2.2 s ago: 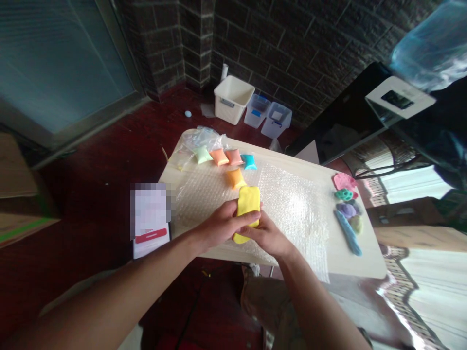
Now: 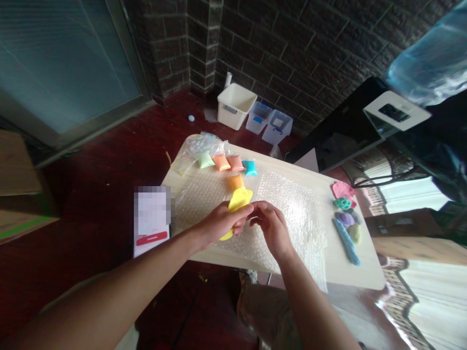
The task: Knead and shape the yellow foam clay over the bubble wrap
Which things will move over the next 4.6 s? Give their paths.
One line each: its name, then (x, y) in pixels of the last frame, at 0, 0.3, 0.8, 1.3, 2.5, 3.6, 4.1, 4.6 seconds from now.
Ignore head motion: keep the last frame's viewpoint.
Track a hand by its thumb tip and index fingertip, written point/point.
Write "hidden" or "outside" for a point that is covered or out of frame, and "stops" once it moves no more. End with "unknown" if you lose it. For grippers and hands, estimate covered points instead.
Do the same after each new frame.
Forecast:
yellow foam clay: (236, 210) (235, 211) (237, 211) (248, 206) (271, 214) (273, 211) (269, 210) (262, 208)
left hand: (255, 206)/(246, 217) (252, 198)/(243, 216) (247, 201)/(245, 210) (254, 219)/(247, 192) (257, 230)/(250, 227) (264, 229)/(253, 235) (264, 219)/(260, 225) (264, 225)/(262, 225)
right hand: (261, 204)/(249, 209) (260, 204)/(247, 210) (263, 202)/(250, 202) (244, 214)/(240, 221) (273, 191)/(271, 205) (277, 193)/(274, 205) (277, 196)/(264, 193) (253, 206)/(251, 201)

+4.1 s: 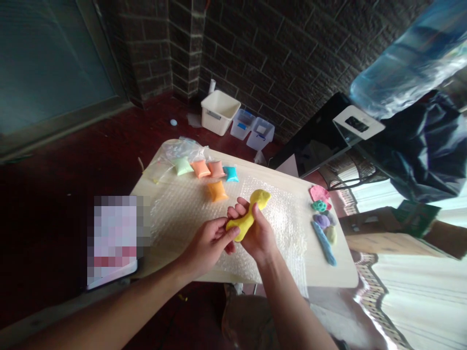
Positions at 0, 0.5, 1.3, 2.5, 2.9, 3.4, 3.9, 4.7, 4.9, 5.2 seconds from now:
yellow foam clay: (248, 218) (241, 215) (251, 221) (252, 224) (247, 219) (257, 222) (257, 223) (257, 224) (257, 225) (257, 220)
left hand: (242, 227)/(239, 233) (243, 234)/(242, 233) (243, 228)/(241, 241) (241, 253)/(235, 243) (242, 239)/(237, 228) (241, 244)/(233, 226) (243, 241)/(235, 241) (248, 247)/(239, 242) (247, 240)/(240, 244) (242, 235)/(237, 245)
right hand: (255, 203)/(242, 200) (230, 214)/(230, 209) (253, 208)/(253, 220) (251, 204)/(256, 224) (246, 208)/(245, 210) (257, 200)/(261, 226) (257, 202)/(262, 224) (254, 205)/(262, 227) (253, 206)/(262, 227) (255, 204)/(259, 221)

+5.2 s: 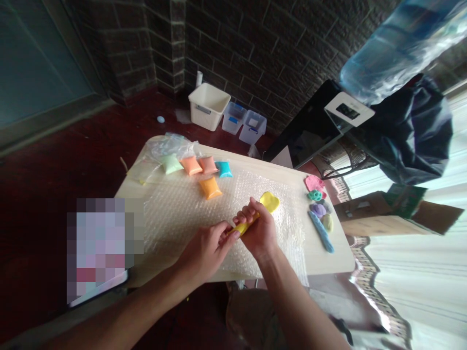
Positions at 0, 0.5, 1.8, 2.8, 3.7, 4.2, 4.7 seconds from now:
yellow foam clay: (254, 216) (257, 220) (244, 226) (229, 231) (243, 226) (251, 222) (253, 220)
left hand: (239, 233)/(234, 243) (241, 240)/(232, 250) (223, 220)/(224, 216) (231, 217)/(231, 221) (228, 228)/(228, 210) (239, 229)/(237, 242) (242, 235)/(232, 255)
right hand: (250, 199)/(256, 216) (251, 199)/(261, 222) (232, 213)/(245, 229) (210, 239)/(215, 234) (227, 216)/(240, 230) (245, 203)/(257, 223) (245, 203)/(256, 222)

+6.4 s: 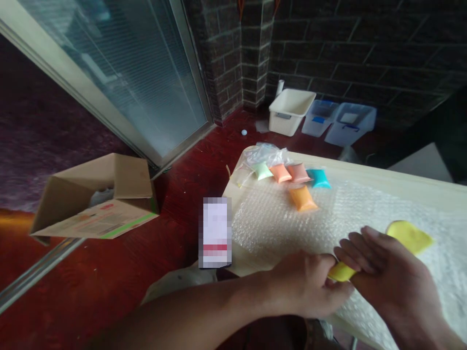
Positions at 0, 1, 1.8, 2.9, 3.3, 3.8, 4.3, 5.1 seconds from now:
yellow foam clay: (379, 254) (375, 250) (377, 257) (384, 255) (389, 257) (391, 253) (386, 256) (364, 257)
left hand: (355, 291)/(339, 286) (360, 269)/(347, 285) (368, 278)/(354, 291) (362, 281)/(349, 290) (374, 281)/(356, 278) (358, 274)/(343, 283) (358, 269)/(346, 290) (355, 269)/(341, 272)
right hand: (359, 231)/(388, 254) (375, 228)/(384, 255) (381, 228)/(394, 261) (379, 226)/(393, 259) (389, 226)/(403, 263) (386, 224)/(408, 259) (387, 225)/(407, 261) (396, 218)/(382, 220)

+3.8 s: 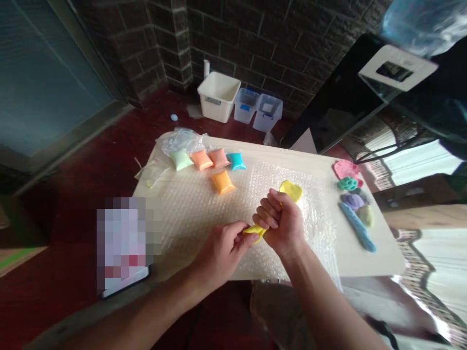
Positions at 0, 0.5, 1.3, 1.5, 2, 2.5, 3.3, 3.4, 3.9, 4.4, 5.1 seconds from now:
yellow foam clay: (274, 211) (272, 214) (260, 220) (255, 227) (249, 221) (242, 212) (237, 210) (237, 210) (239, 215) (232, 232) (235, 232)
left hand: (257, 234)/(251, 244) (257, 230)/(253, 249) (255, 231)/(249, 236) (262, 240)/(253, 242) (250, 229)/(248, 243) (241, 220)/(243, 232) (243, 216)/(243, 223) (243, 216)/(243, 223) (242, 212)/(239, 209) (236, 207)/(236, 204) (240, 208)/(240, 206)
right hand: (268, 191)/(282, 212) (269, 191)/(282, 213) (275, 185)/(269, 188) (263, 190)/(256, 196) (245, 204)/(245, 211) (254, 201)/(245, 189) (244, 210)/(242, 196) (244, 210)/(242, 199) (242, 212)/(241, 206) stops

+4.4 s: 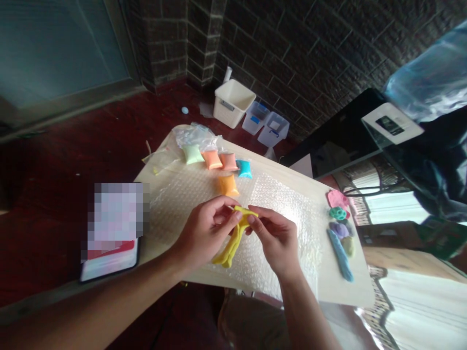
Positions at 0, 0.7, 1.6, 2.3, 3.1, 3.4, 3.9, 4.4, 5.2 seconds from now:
left hand: (245, 213)/(243, 211) (248, 215)/(247, 213) (246, 216)/(247, 207) (247, 219)/(248, 209) (250, 214)/(249, 201) (250, 214)/(250, 202) (247, 208)/(246, 205) (246, 208)/(244, 207) (250, 218)/(247, 210)

